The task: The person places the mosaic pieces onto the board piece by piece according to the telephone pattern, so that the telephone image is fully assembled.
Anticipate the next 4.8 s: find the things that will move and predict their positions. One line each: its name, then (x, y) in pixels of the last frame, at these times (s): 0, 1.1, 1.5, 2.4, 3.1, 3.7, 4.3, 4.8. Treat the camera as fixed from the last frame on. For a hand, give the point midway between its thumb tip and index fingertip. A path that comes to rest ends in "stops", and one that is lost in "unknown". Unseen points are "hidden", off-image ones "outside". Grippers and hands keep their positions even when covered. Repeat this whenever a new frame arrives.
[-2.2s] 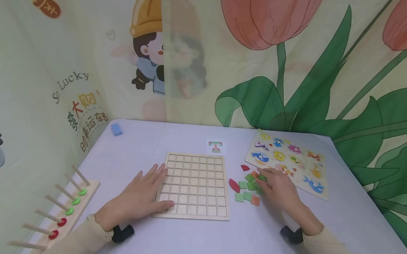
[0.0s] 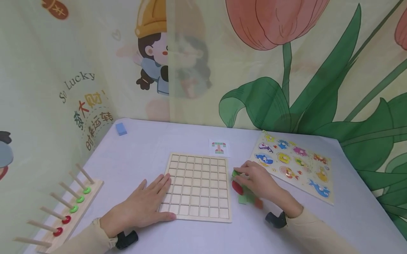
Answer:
green square tile: (235, 174) (214, 176) stops
red quarter-circle tile: (248, 169) (248, 169) (248, 169) (248, 169) (248, 169) (248, 169) (246, 170) (237, 167)
right hand: (234, 175) (211, 177) (211, 177) (236, 178) (257, 177) (246, 171) (244, 172) (234, 169)

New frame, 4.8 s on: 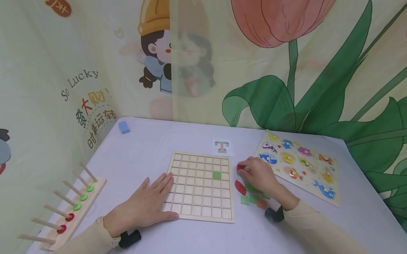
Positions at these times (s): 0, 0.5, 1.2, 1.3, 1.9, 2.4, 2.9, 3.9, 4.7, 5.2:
red quarter-circle tile: (240, 167) (222, 166) (216, 168) stops
green square tile: (255, 180) (255, 180) (255, 180) (255, 180) (255, 180) (255, 180) (255, 180) (254, 180) (233, 170) (210, 166)
right hand: (237, 169) (217, 167) (213, 169) (213, 169) (216, 167) (241, 171) (255, 178) (251, 182) (231, 171) (208, 167)

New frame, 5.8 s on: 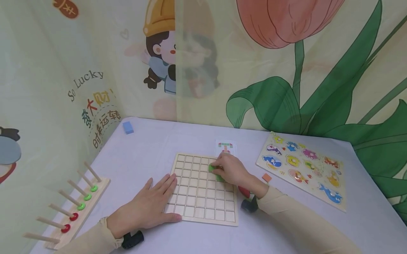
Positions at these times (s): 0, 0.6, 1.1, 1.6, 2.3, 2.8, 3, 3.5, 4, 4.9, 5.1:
green square tile: (253, 189) (253, 189) (253, 189) (253, 189) (253, 188) (251, 185) (245, 184) (223, 175) (205, 167) stops
right hand: (210, 169) (212, 168) (239, 173) (250, 189) (249, 191) (248, 187) (242, 185) (220, 176) (202, 168) stops

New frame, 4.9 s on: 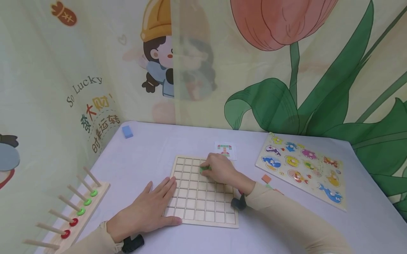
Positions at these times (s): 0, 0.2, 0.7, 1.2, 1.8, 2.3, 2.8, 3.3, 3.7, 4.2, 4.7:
green square tile: hidden hidden hidden hidden (261, 194) (261, 194) (259, 190) (234, 179) (209, 169) (197, 166) (195, 169)
right hand: (200, 171) (200, 171) (213, 170) (242, 181) (258, 196) (258, 197) (257, 191) (232, 180) (209, 171) (194, 167) (193, 169)

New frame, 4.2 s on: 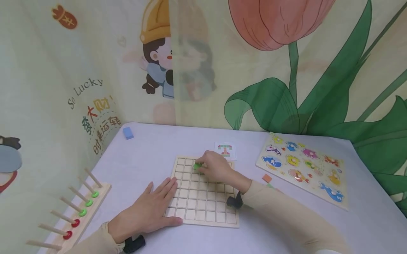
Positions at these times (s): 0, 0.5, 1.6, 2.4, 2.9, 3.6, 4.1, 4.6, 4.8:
red quarter-circle tile: (242, 189) (242, 189) (242, 189) (242, 189) (243, 186) (243, 186) (243, 185) (237, 178) (226, 176)
right hand: (195, 168) (193, 170) (205, 167) (242, 182) (238, 188) (241, 186) (241, 186) (234, 180) (224, 178)

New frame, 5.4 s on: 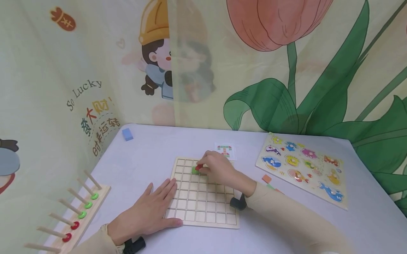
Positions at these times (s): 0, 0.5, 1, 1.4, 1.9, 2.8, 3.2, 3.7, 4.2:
red quarter-circle tile: (199, 167) (188, 168) stops
right hand: (197, 170) (187, 170) (185, 172) (186, 170) (208, 167) (271, 185) (269, 191) (265, 189) (263, 189)

